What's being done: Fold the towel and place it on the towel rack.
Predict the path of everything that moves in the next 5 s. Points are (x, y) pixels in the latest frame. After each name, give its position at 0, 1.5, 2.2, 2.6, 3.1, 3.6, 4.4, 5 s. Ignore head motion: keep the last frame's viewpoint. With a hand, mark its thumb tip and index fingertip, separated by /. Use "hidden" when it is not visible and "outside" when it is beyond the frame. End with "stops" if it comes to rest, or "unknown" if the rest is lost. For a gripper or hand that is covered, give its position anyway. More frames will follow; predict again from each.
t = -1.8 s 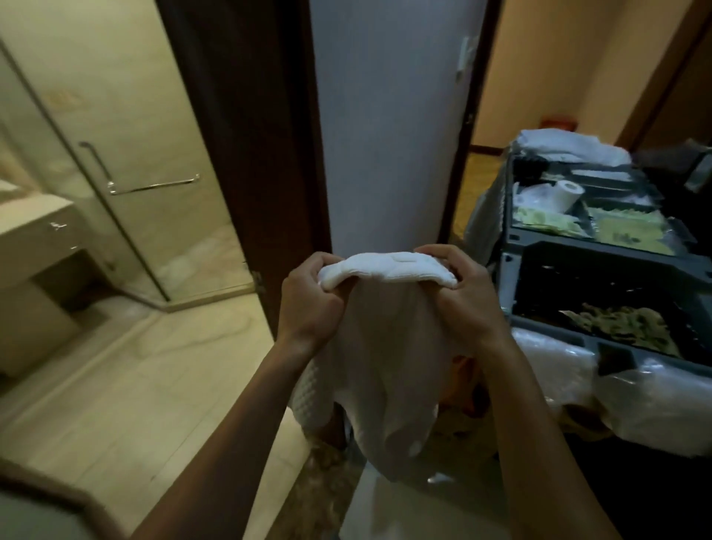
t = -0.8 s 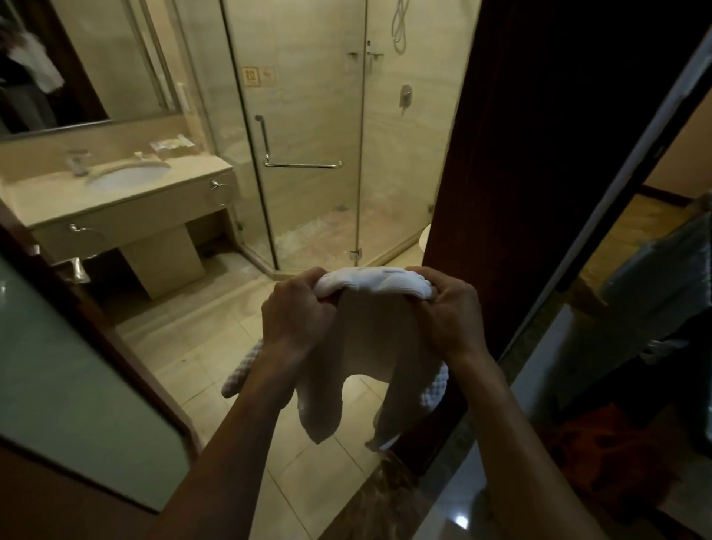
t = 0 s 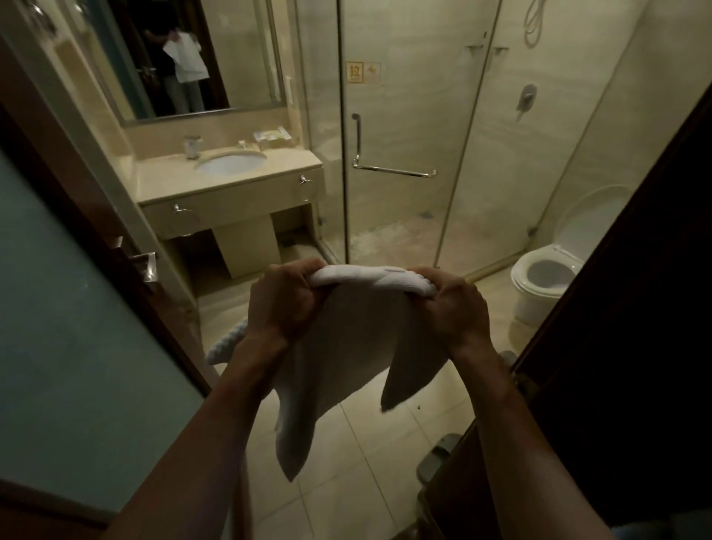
white textured towel: (350, 340) (362, 205) (457, 164) (483, 150) (506, 145) (526, 149) (572, 152) (574, 146)
left hand: (331, 273)/(332, 272) (377, 165)/(376, 171) (452, 153)/(452, 163) (467, 167)/(466, 173) (484, 153)/(485, 167) (505, 168)/(504, 184) (537, 174)/(541, 170) (550, 157)/(551, 162)
right hand: (408, 279)/(400, 267) (381, 149)/(368, 166) (477, 145)/(469, 150) (513, 121)/(505, 128) (538, 105)/(530, 107) (560, 103)/(555, 109) (618, 112)/(608, 113) (622, 110)/(614, 109)

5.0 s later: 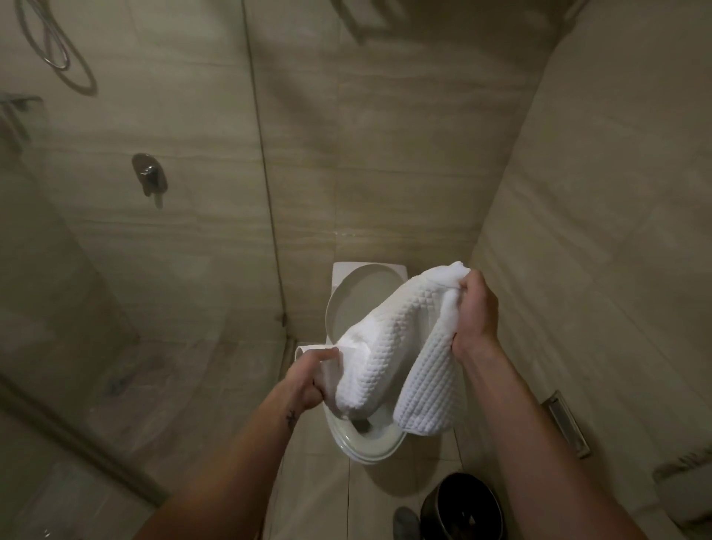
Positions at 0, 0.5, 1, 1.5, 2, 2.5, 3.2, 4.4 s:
white textured towel: (395, 351) (370, 346) (357, 347) (370, 344) (369, 342) (365, 339) (363, 344) (362, 386)
left hand: (342, 359)/(347, 361) (300, 299)/(294, 300) (315, 291)/(311, 282) (344, 320)/(331, 293) (316, 291)/(306, 289) (322, 287)/(308, 267) (341, 288)/(332, 259) (365, 313)/(357, 278)
right hand: (459, 279)/(440, 278) (443, 295)/(447, 307) (440, 311)/(448, 308) (431, 303)/(431, 297) (468, 296)/(465, 284) (455, 310)/(454, 292) (429, 329)/(432, 316) (367, 298)/(376, 303)

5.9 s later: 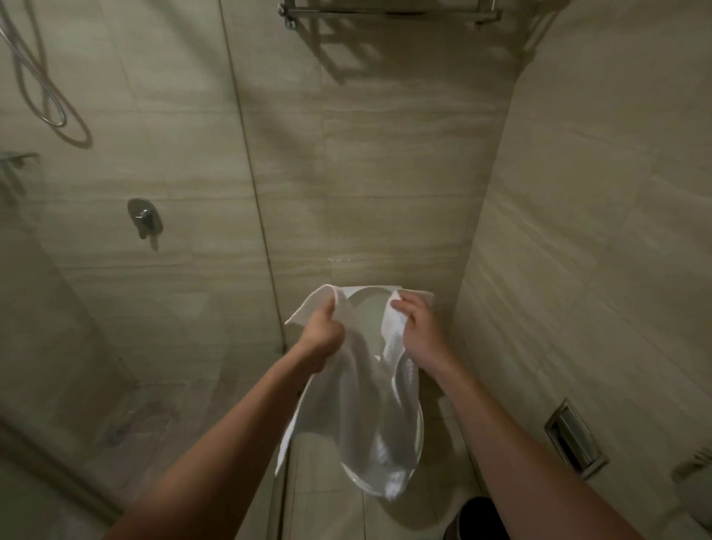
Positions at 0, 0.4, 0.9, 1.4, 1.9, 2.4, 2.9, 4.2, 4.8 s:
white textured towel: (362, 403) (379, 416) (383, 417) (376, 417) (375, 404) (359, 400) (374, 389) (352, 400) (347, 402)
left hand: (335, 332)/(346, 292) (367, 326)/(372, 322) (373, 332)/(395, 339) (392, 342)/(394, 323) (367, 337)/(387, 320) (349, 328)/(364, 330) (351, 318)/(365, 323) (344, 321)/(367, 320) (343, 321)/(364, 321)
right hand: (409, 324)/(389, 306) (401, 336)/(378, 311) (389, 346)/(382, 316) (378, 351)/(380, 313) (374, 341)/(372, 318) (375, 337)/(399, 340) (390, 317)/(417, 318) (390, 327)/(393, 320) (385, 331)/(391, 336)

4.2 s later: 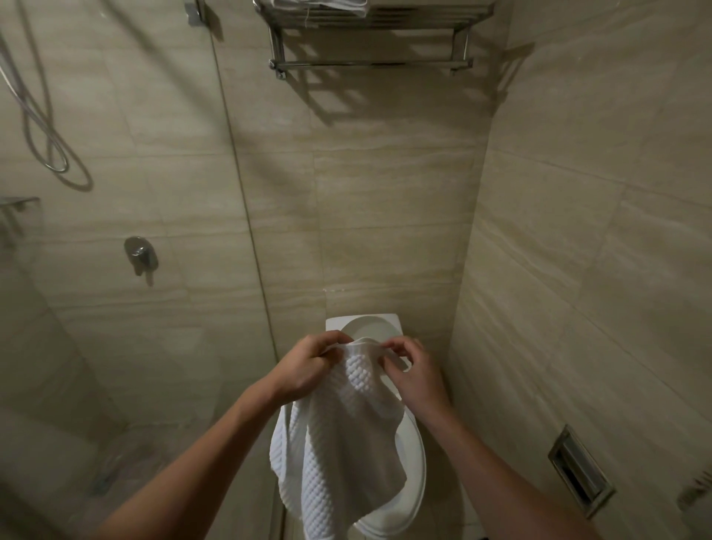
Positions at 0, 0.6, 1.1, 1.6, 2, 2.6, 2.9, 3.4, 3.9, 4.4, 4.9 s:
white textured towel: (343, 434) (337, 436) (334, 440) (343, 428) (362, 415) (378, 394) (367, 406) (377, 392) (390, 405) (380, 396) (375, 415)
left hand: (332, 353)/(355, 351) (332, 353)/(352, 352) (328, 355)/(342, 354) (334, 362)/(325, 375) (342, 366)/(339, 369) (352, 376)/(369, 351) (375, 326)/(376, 305) (373, 306)/(393, 301) (373, 295)/(394, 301) (379, 297)/(391, 296) (365, 331)/(372, 324)
right hand: (379, 357)/(382, 350) (374, 362)/(380, 366) (373, 360)/(380, 372) (379, 339)/(392, 339) (384, 310)/(393, 309) (388, 293)/(393, 292) (376, 294)/(375, 281) (381, 294)/(386, 279) (383, 296)/(393, 298) (380, 298)/(380, 296) (372, 307)/(380, 300)

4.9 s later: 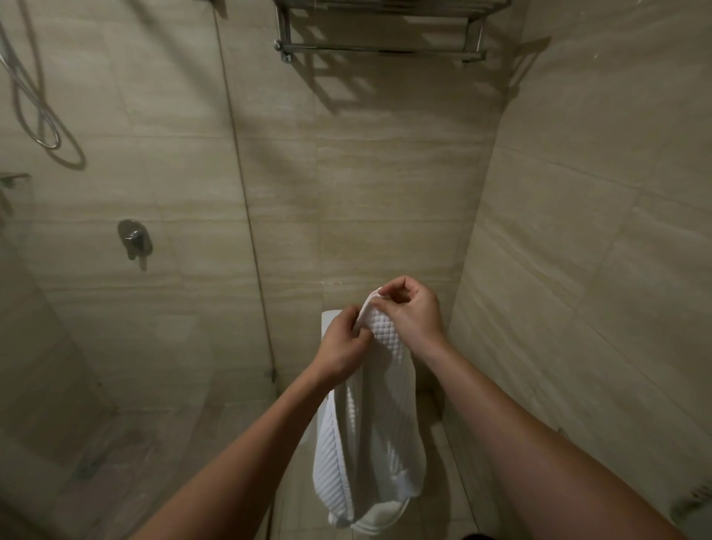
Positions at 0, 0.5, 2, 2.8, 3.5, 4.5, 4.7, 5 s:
white textured towel: (373, 418) (384, 400) (387, 393) (391, 383) (377, 390) (363, 384) (367, 382) (364, 396)
left hand: (366, 330)/(373, 323) (358, 375)/(362, 377) (353, 386)/(356, 374) (349, 414)/(348, 411) (305, 391)/(306, 401) (318, 344)/(338, 338) (314, 338)/(326, 330) (313, 338)/(319, 329)
right hand: (374, 305)/(383, 299) (382, 306)/(393, 301) (396, 281)/(408, 281) (406, 279)/(418, 279) (421, 280)/(431, 269) (400, 320)/(385, 323) (418, 327)/(394, 329) (422, 344)/(385, 350)

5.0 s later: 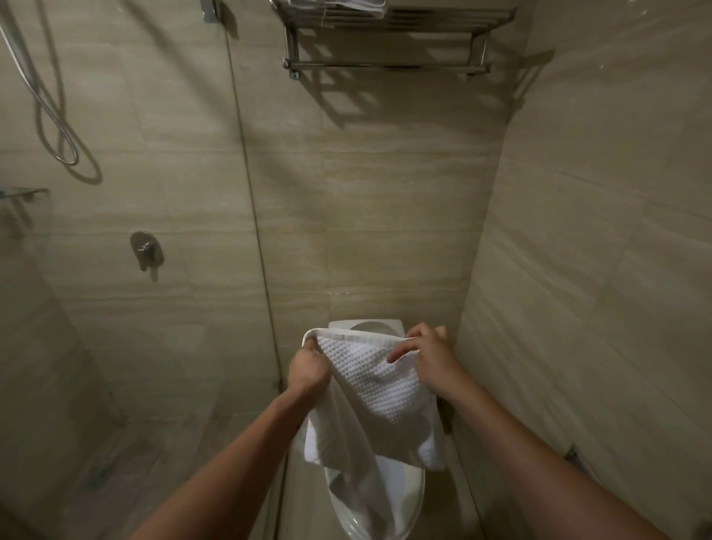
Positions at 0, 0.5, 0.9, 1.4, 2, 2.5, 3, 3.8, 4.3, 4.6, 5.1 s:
white textured towel: (369, 410) (351, 439) (342, 459) (356, 448) (353, 420) (374, 391) (384, 362) (358, 340) (357, 349) (351, 358) (364, 378)
left hand: (319, 350)/(325, 341) (320, 370)/(310, 360) (320, 380)/(313, 372) (320, 388)/(319, 378) (298, 371)/(284, 347) (305, 331)/(297, 323) (314, 297)/(320, 300) (332, 233)/(352, 252) (324, 232)/(351, 252) (312, 240)/(325, 253) (303, 279)/(326, 305)
right hand: (428, 356)/(390, 362) (383, 386)/(360, 385) (339, 444)/(357, 395) (392, 406)/(372, 389) (375, 363)/(371, 345) (385, 309)/(380, 298) (404, 268)/(402, 250) (427, 245)/(428, 239) (384, 317)/(380, 316) (386, 328)/(380, 327) (392, 309)/(383, 315)

